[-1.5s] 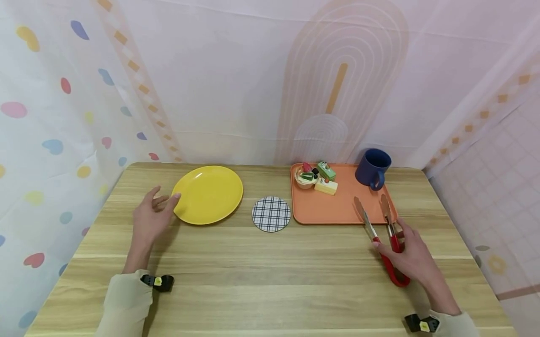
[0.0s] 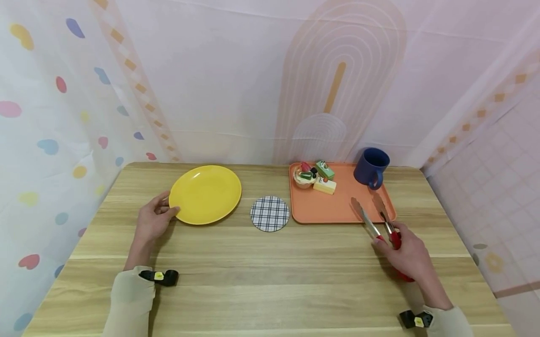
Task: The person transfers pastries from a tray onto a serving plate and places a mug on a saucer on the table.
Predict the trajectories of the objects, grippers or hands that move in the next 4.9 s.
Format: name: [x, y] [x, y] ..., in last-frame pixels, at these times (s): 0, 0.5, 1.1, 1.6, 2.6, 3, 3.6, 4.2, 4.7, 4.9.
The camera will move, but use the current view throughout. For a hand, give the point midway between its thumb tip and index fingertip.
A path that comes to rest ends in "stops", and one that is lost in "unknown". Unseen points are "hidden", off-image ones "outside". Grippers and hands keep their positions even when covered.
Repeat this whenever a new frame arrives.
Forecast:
metal tongs with red handles: [383, 234] [381, 221] [375, 211] [369, 207] [352, 200] [351, 201] [352, 202] [354, 201] [358, 198] [358, 197]
pale yellow cake slice: [324, 186] [324, 186] [324, 186] [324, 186] [324, 186] [324, 186] [324, 186] [326, 181] [329, 177] [329, 176]
right hand: [368, 230] [367, 222] [360, 212] [354, 209] [340, 205] [338, 207] [339, 207] [342, 206] [345, 203] [346, 202]

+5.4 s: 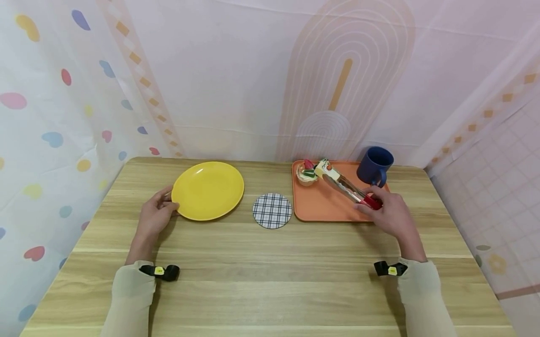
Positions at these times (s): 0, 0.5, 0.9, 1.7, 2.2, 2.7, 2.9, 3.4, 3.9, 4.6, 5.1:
metal tongs with red handles: [357, 194] [349, 192] [340, 192] [318, 195] [308, 193] [299, 192] [295, 191] [286, 188] [278, 188] [266, 187] [257, 186]
pale yellow cake slice: [327, 170] [319, 169] [310, 169] [288, 172] [278, 172] [270, 172] [267, 172] [258, 171] [252, 172] [241, 172] [231, 172]
right hand: [345, 200] [337, 199] [329, 200] [307, 202] [298, 201] [290, 199] [286, 198] [277, 197] [271, 196] [256, 193] [248, 192]

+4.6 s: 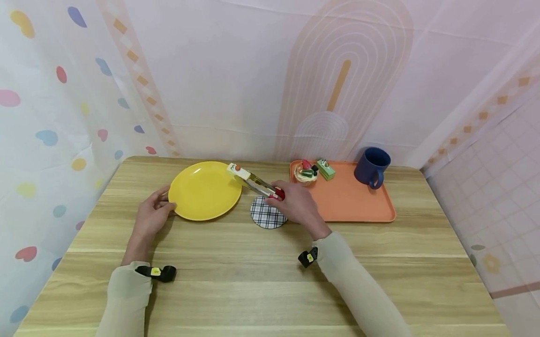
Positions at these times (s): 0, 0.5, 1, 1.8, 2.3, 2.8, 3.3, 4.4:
metal tongs with red handles: [264, 187] [255, 186] [245, 184] [238, 184] [241, 184] [245, 185] [252, 184] [272, 181]
pale yellow cake slice: [239, 172] [229, 172] [221, 172] [217, 177] stops
right hand: [254, 193] [246, 192] [238, 192] [228, 190] [232, 191] [238, 190] [246, 190] [262, 185]

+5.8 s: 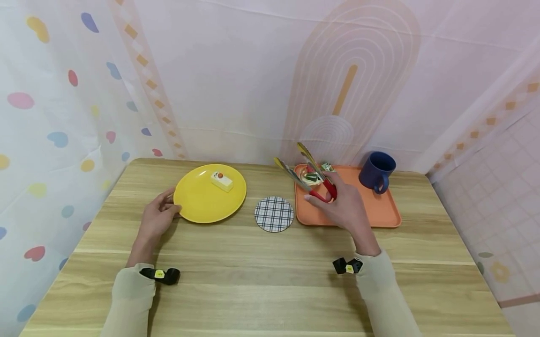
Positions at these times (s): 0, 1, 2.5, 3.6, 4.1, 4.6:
metal tongs with red handles: [314, 180] [330, 185] [327, 195] stops
right hand: [301, 185] [316, 187] [315, 199] [314, 201] [315, 197] [313, 196]

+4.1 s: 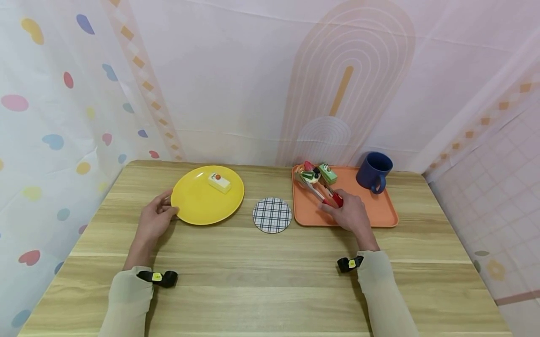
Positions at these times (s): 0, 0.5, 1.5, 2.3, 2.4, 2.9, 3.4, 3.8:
metal tongs with red handles: [326, 196] [325, 194] [312, 193] [293, 197] [290, 197] [277, 198] [267, 198] [259, 197]
round fruit and cream tart: [308, 174] [306, 170] [292, 171] [271, 175] [269, 176] [255, 178] [244, 177] [235, 179]
right hand: [313, 198] [311, 197] [298, 199] [280, 204] [278, 204] [264, 206] [256, 205] [249, 205]

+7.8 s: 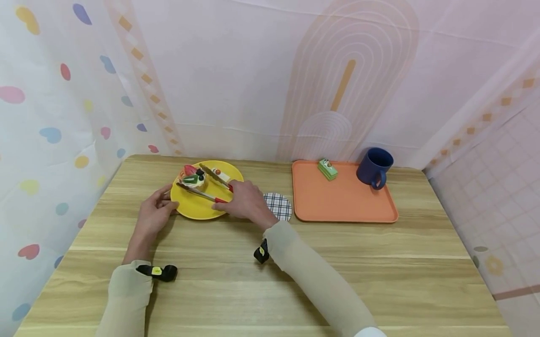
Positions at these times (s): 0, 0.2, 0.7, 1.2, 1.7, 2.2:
metal tongs with red handles: [217, 191] [218, 191] [223, 192] [230, 193] [237, 197] [248, 196]
right hand: [210, 200] [211, 200] [216, 201] [221, 203] [227, 207] [238, 209]

